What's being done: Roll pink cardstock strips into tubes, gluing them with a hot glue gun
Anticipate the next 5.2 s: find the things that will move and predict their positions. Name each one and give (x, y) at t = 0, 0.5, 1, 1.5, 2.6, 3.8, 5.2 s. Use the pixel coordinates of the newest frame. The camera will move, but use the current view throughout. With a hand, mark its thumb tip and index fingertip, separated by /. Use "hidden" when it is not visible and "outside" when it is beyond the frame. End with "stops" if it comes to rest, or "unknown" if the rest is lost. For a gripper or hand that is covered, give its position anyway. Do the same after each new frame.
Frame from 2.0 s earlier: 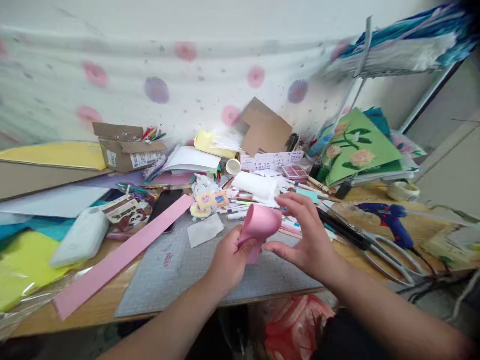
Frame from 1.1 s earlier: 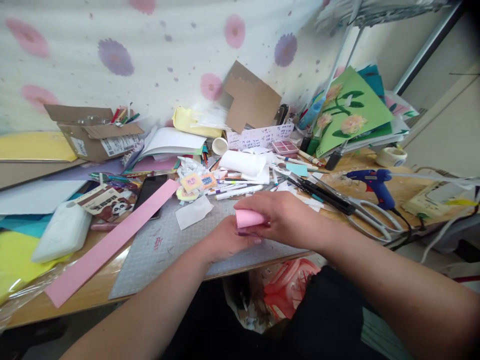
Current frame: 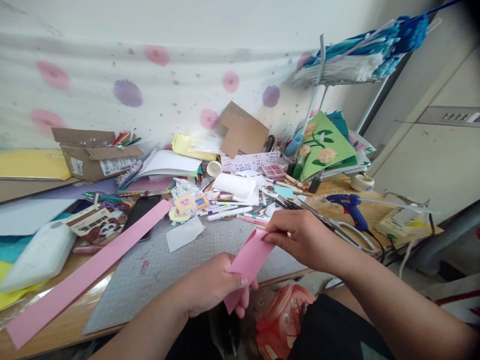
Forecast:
folded pink cardstock strip: (248, 264) (269, 299) (255, 300) (219, 312) (227, 307) (232, 318) (151, 248)
long pink cardstock strip: (96, 267) (96, 267) (96, 267) (96, 267) (96, 267) (96, 267) (104, 239)
black utility knife: (309, 210) (309, 210) (295, 207) (329, 197) (302, 261) (289, 259) (264, 239)
left hand: (253, 280)/(257, 290) (267, 299)/(263, 323) (255, 295)/(270, 298) (222, 283)/(235, 303) (221, 288)/(238, 309) (240, 314)/(243, 351) (95, 259)/(94, 236)
right hand: (265, 235)/(268, 243) (261, 263)/(274, 279) (300, 213)/(299, 208) (331, 214)/(332, 215) (327, 269)/(306, 241) (307, 254)/(295, 231) (258, 300)/(244, 285)

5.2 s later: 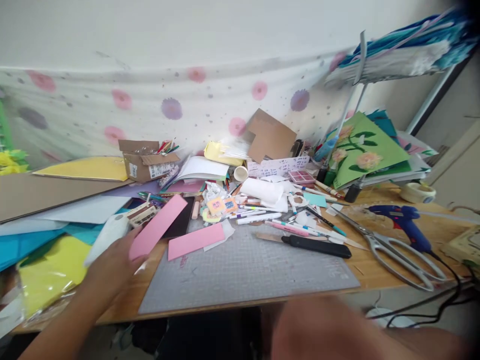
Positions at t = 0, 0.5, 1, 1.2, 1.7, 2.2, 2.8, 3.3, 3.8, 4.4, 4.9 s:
long pink cardstock strip: (154, 230) (144, 202) (236, 197) (277, 193) (270, 194) (267, 189) (290, 276) (271, 249) (261, 235) (280, 244) (282, 263)
left hand: (146, 247)/(145, 227) (183, 231)/(179, 222) (259, 227)/(260, 221) (275, 233)/(277, 232) (271, 242)/(277, 235) (271, 255)/(276, 242) (253, 232)/(303, 263) (283, 250)/(287, 245) (277, 242)/(282, 228) (272, 257)/(274, 263) (270, 277)/(276, 285)

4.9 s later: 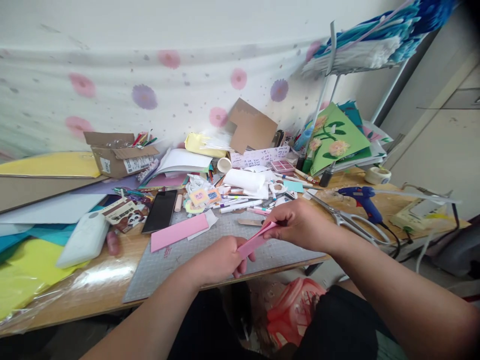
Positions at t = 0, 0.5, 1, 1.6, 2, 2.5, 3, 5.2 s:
long pink cardstock strip: (255, 242) (252, 255) (249, 263) (222, 254) (208, 252) (214, 252) (223, 253) hidden
black utility knife: (253, 223) (253, 223) (253, 223) (275, 224) (285, 218) (289, 220) (282, 226) (308, 194)
left hand: (248, 258)/(254, 264) (256, 257)/(260, 275) (256, 266)/(261, 288) (223, 258)/(230, 266) (211, 257)/(216, 264) (216, 257)/(223, 265) (227, 259)/(228, 272) unknown
right hand: (263, 234)/(264, 235) (262, 231)/(276, 239) (261, 231)/(281, 242) (281, 229)/(276, 224) (293, 226)/(281, 206) (296, 229)/(285, 209) (291, 234)/(280, 213) (212, 243)/(202, 210)

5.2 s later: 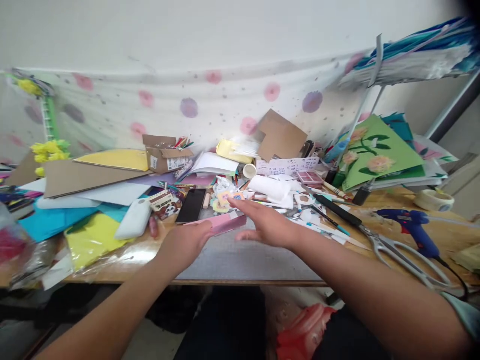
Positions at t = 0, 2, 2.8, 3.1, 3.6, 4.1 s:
short pink cardstock piece: hidden (299, 250) (307, 245) (294, 250) (287, 249) (287, 246)
short pink cardstock piece: hidden hidden (275, 228) (265, 223) stops
right hand: (238, 240)/(232, 208) (313, 238)/(309, 237) (310, 217)/(311, 215) (305, 232)/(305, 233) (307, 256)/(299, 256) (310, 258)/(297, 250)

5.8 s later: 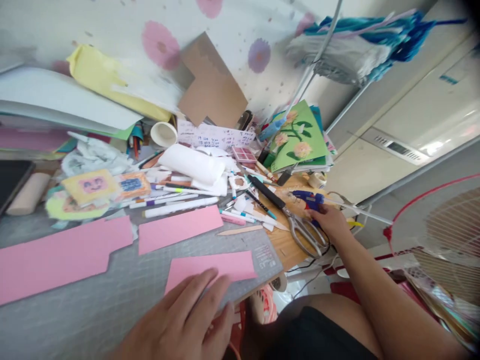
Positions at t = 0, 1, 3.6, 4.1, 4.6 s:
blue hot glue gun: (311, 200) (215, 257) (250, 255) (263, 252) (275, 249)
right hand: (313, 205)/(315, 206) (215, 268)/(222, 275) (250, 266)/(253, 270) unknown

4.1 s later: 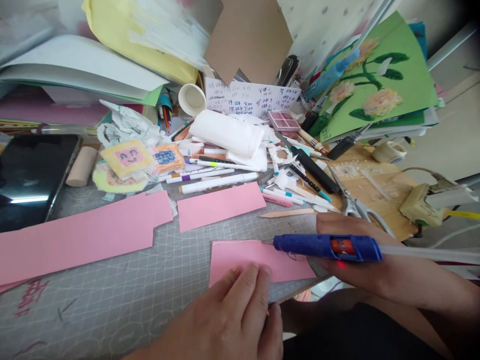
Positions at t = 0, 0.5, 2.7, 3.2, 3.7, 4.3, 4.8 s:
blue hot glue gun: (332, 246) (349, 244) (392, 183) stops
short pink cardstock piece: (259, 262) (259, 259) (264, 256) (271, 266) (263, 258) (259, 256) (258, 257)
left hand: (262, 329)/(277, 308) (263, 313)/(276, 303) (234, 283)/(254, 288) (247, 293)/(252, 304) (242, 274)/(240, 286) (240, 269)/(243, 278) (238, 275)/(241, 285)

